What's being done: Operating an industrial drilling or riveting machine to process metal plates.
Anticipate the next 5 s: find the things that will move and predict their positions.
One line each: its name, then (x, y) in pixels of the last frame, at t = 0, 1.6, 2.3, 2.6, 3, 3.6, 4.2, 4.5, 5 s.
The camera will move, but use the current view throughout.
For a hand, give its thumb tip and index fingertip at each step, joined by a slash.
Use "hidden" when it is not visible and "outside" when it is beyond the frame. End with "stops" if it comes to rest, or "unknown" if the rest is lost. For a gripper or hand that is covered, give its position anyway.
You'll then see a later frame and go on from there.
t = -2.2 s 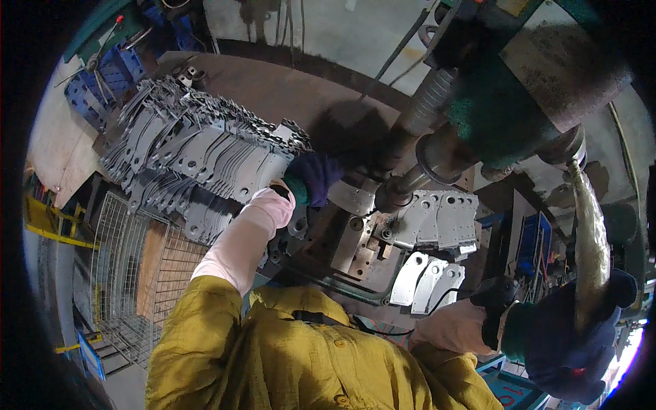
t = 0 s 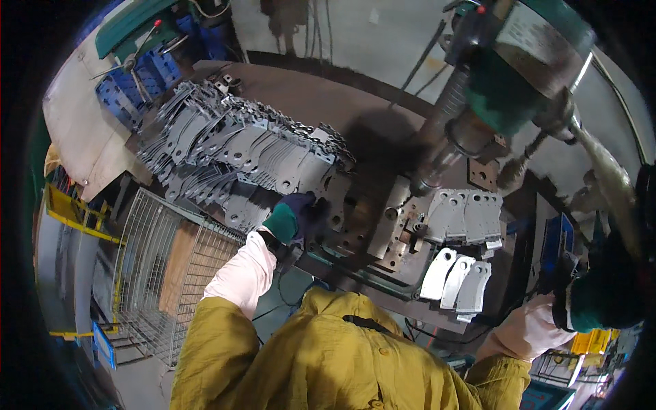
drill press feed lever with red knob: hidden (583, 161) (583, 161) (583, 161) (583, 161) (586, 157) (607, 143) (604, 139) (591, 171)
curved grey metal plate with holes: (435, 215) (435, 215) (436, 211) (438, 213) (426, 258) (354, 251) (370, 234) (371, 231) (375, 231)
left hand: (305, 192)/(314, 197) (314, 240)/(315, 253) (364, 264)/(366, 268) (356, 270)/(358, 271) (399, 287)/(401, 280) (329, 273)/(348, 258) (365, 245)/(362, 236) (365, 240)/(359, 235) (371, 244)/(363, 233)

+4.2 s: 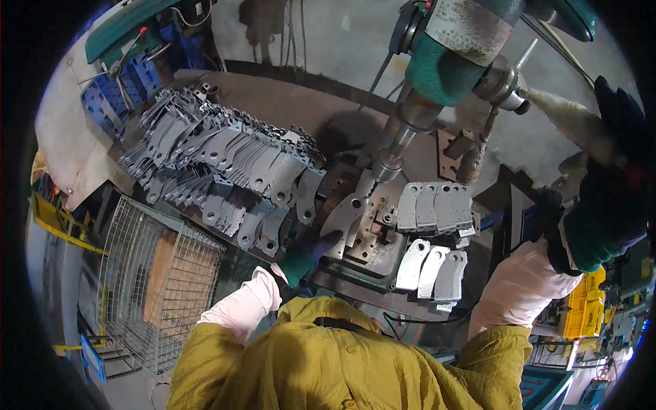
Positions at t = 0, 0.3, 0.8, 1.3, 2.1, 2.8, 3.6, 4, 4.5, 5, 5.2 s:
drill press feed lever with red knob: (576, 123) (572, 119) (561, 151) (573, 174) (575, 180) (572, 177) (585, 140) (585, 142) (581, 154) (588, 158) (585, 153)
curved grey metal plate with holes: (341, 223) (344, 223) (346, 221) (345, 225) (345, 223) (345, 224) (346, 231) (360, 211) (358, 212) stops
left hand: (337, 235)/(335, 228) (338, 233)/(333, 229) (343, 234)/(336, 225) (344, 239)/(334, 226) (344, 238)/(334, 223) (345, 239)/(336, 228) (335, 233)/(329, 228) (332, 215)/(335, 213) stops
right hand: (644, 167)/(633, 110) (641, 166)/(636, 116) (611, 226)/(631, 189) (599, 240)/(627, 210) (592, 245)/(625, 224) (589, 239)/(622, 227) (617, 156)/(642, 141) (615, 162)/(646, 153) (610, 167)/(645, 167) (612, 151)/(637, 150) (602, 162)/(628, 169)

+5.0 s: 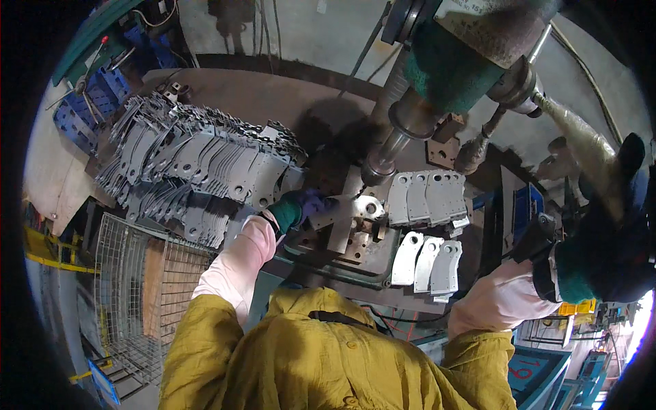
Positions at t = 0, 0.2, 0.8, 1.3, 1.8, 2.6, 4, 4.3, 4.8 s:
drill press feed lever with red knob: (589, 152) (588, 147) (576, 168) (576, 172) (577, 179) (574, 178) (593, 145) (578, 166) (578, 172)
curved grey metal plate with holes: (344, 209) (341, 207) (343, 209) (343, 211) (343, 211) (344, 210) (340, 194) stops
left hand: (320, 208)/(323, 205) (315, 208)/(321, 204) (318, 201)/(322, 198) (326, 206)/(324, 203) (319, 203)/(324, 203) (328, 208)/(327, 204) (333, 188)/(326, 189) (331, 188)/(326, 185) (324, 188)/(329, 188)

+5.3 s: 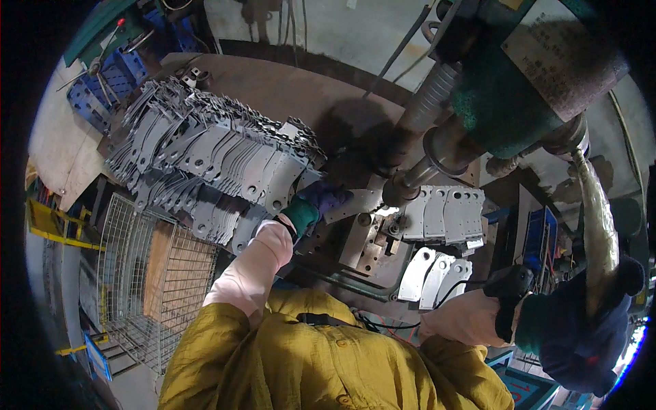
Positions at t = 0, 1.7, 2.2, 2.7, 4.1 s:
drill press feed lever with red knob: (601, 231) (596, 231) (600, 221) (622, 194) (607, 173)
curved grey metal plate with holes: (357, 202) (356, 202) (358, 201) (358, 186) (354, 231)
left hand: (342, 194)/(347, 192) (341, 197)/(349, 196) (346, 196)/(345, 192) (335, 167)/(346, 159) (328, 223)/(351, 191)
right hand: (605, 308)/(615, 321) (595, 319)/(587, 342) (621, 294)/(635, 304) unknown

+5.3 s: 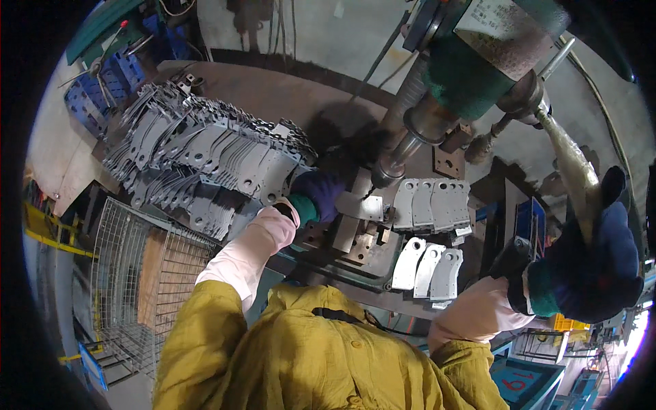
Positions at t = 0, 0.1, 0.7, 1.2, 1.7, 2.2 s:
drill press feed lever with red knob: (577, 176) (579, 182) (580, 197) (580, 201) (579, 204) (575, 200)
left hand: (330, 202)/(334, 178) (332, 203)/(334, 181) (333, 204)/(335, 191) stops
right hand: (596, 224)/(616, 215) (596, 226)/(615, 220) (603, 212)/(602, 253) (594, 234)/(590, 256) (587, 234)/(595, 251) (588, 217)/(595, 246)

